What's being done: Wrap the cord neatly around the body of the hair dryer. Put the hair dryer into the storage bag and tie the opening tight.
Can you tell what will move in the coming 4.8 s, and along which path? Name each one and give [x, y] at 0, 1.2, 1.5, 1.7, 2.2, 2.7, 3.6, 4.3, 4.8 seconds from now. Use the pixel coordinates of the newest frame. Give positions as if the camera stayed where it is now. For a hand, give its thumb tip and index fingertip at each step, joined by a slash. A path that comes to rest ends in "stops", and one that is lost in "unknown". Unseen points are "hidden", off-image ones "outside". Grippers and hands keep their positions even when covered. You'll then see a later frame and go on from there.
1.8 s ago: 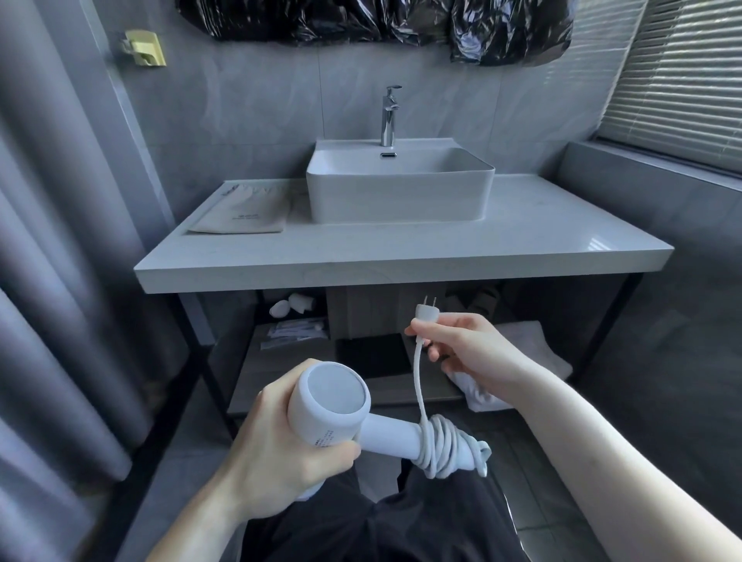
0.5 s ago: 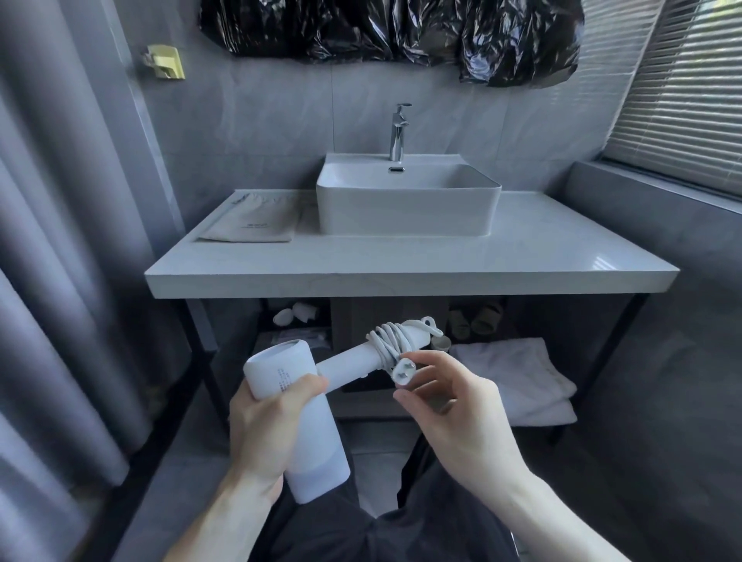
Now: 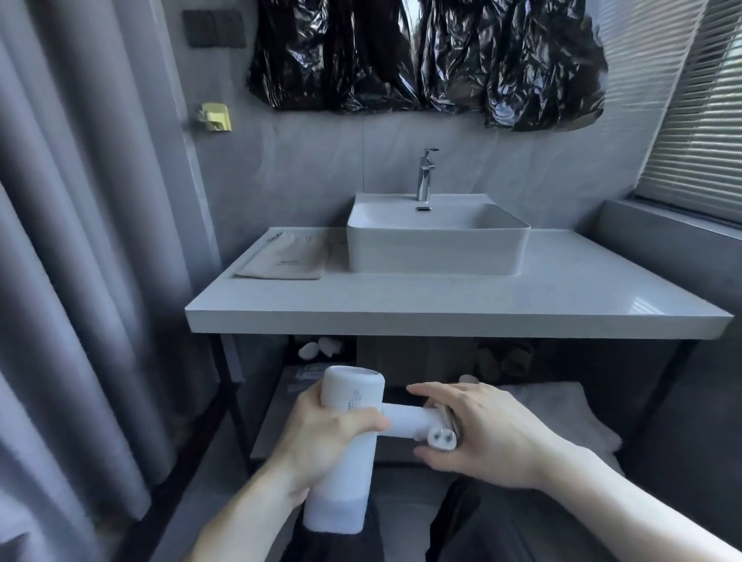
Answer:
white hair dryer with cord: [377, 422] [423, 299] [407, 308] [415, 307] [446, 317] [500, 385] [499, 400] [454, 404] [473, 438]
beige drawstring storage bag: [286, 256] [290, 260] [277, 279] [272, 282] [264, 294] [354, 355] [412, 475] [417, 466] [428, 486]
left hand: [387, 421]/[374, 402] [310, 297]/[294, 301] [271, 283]/[253, 296] [332, 287]/[320, 271] [336, 292]/[325, 302] [367, 377]/[361, 376] [398, 455]/[443, 406] [389, 423]/[424, 409] [401, 410]/[447, 399]
right hand: [417, 449]/[406, 389] [431, 339]/[443, 340] [411, 340]/[427, 349] [419, 333]/[433, 346] [455, 341]/[457, 363] [490, 424]/[476, 436] [538, 451]/[539, 430] [513, 422]/[515, 394] [475, 446]/[469, 421]

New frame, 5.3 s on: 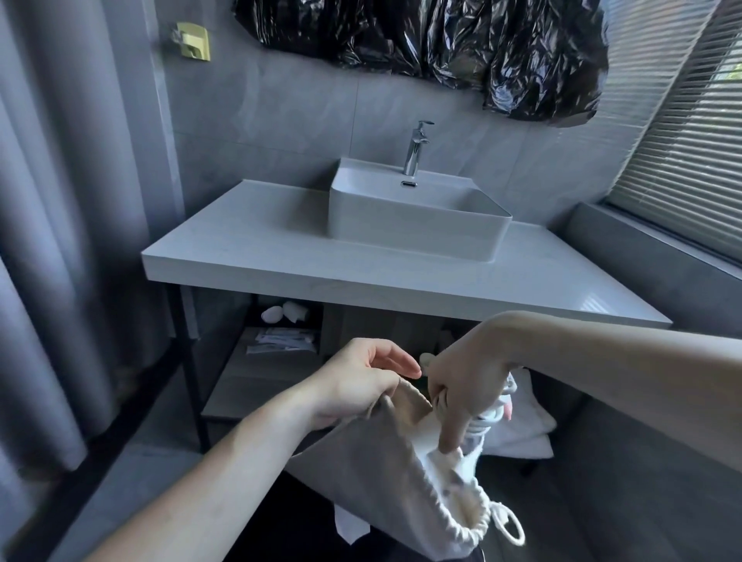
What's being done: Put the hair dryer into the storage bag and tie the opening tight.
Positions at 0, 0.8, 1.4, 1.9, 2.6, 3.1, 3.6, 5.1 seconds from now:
white hair dryer with cord: [459, 446] [445, 427] hidden hidden hidden hidden hidden hidden
beige drawstring storage bag: [380, 475] [371, 449] [376, 442] [355, 453] [414, 427] [430, 445] [365, 453] [395, 466]
left hand: [384, 386]/[417, 376] [400, 352]/[399, 342] [369, 366]/[382, 337] [360, 364]/[369, 339] [386, 400]/[406, 381] [425, 384]/[429, 354] [392, 380]/[380, 390] [316, 364]/[315, 380]
right hand: [446, 450]/[471, 425] [401, 408]/[394, 380] [390, 389]/[382, 380] [422, 425]/[447, 449] [484, 315]/[464, 312] [451, 337]/[440, 319] [435, 432]/[435, 370] [447, 397]/[463, 413]

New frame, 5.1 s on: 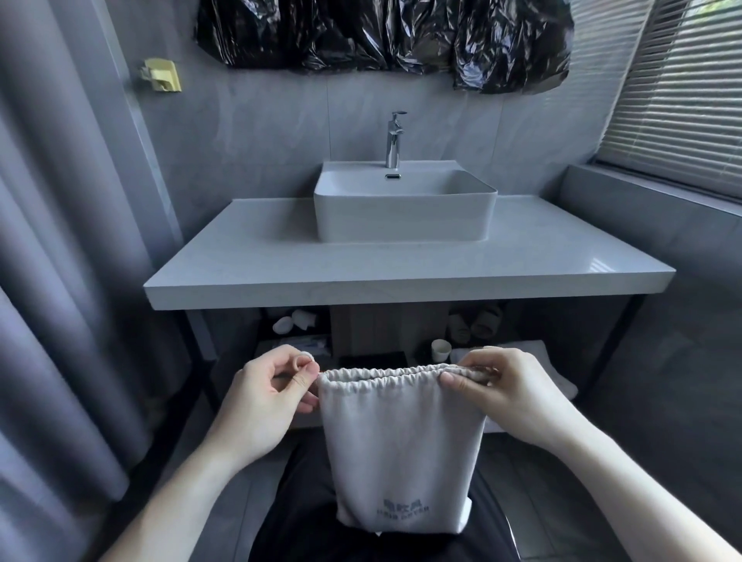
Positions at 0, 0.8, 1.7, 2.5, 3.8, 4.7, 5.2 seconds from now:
beige drawstring storage bag: [400, 450] [404, 442] [402, 421] [378, 392] [372, 424] [373, 435] [404, 404]
left hand: [314, 365]/[314, 380] [336, 353]/[302, 372] [269, 308]/[256, 329] [234, 276]/[222, 303] [351, 330]/[320, 368] [343, 325]/[319, 358] [349, 404]/[355, 411]
right hand: [441, 376]/[460, 390] [487, 349]/[472, 341] [539, 340]/[541, 326] [572, 310]/[600, 311] [467, 338]/[451, 358] [372, 365]/[382, 364] [433, 317]/[437, 344]

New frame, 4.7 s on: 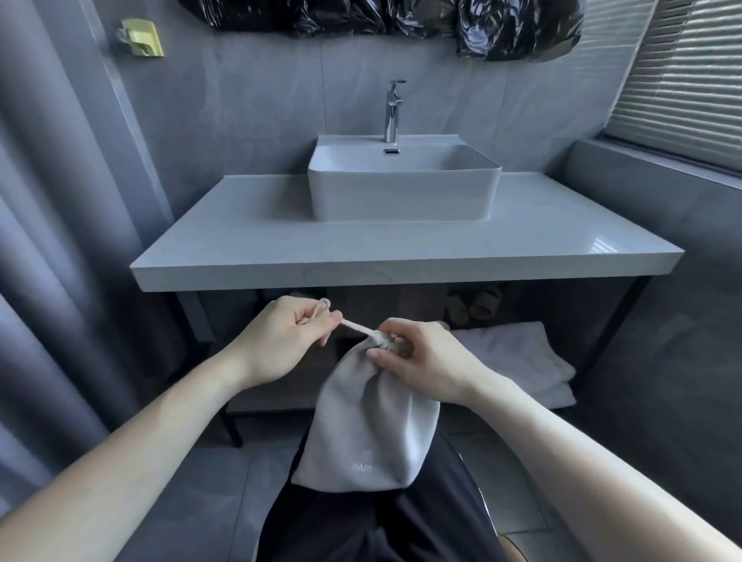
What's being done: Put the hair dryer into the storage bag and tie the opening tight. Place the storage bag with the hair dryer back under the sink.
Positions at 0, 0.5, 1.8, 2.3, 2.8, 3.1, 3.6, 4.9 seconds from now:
beige drawstring storage bag: [371, 423] [402, 387] [378, 356] [373, 356] [371, 359] [370, 357] [374, 355] [371, 344]
left hand: [340, 309]/[314, 344] [346, 389]/[352, 395] [353, 345]/[357, 357] [354, 351]/[353, 358] [356, 352]/[350, 356] [356, 351]/[348, 356] [356, 355]/[349, 355] [352, 360]/[346, 357]
right hand: [371, 350]/[381, 349] [435, 300]/[438, 328] [411, 351]/[417, 360] [396, 357]/[398, 358] [403, 361]/[401, 364] [403, 360]/[403, 363] [406, 366]/[414, 370] [400, 378]/[403, 381]

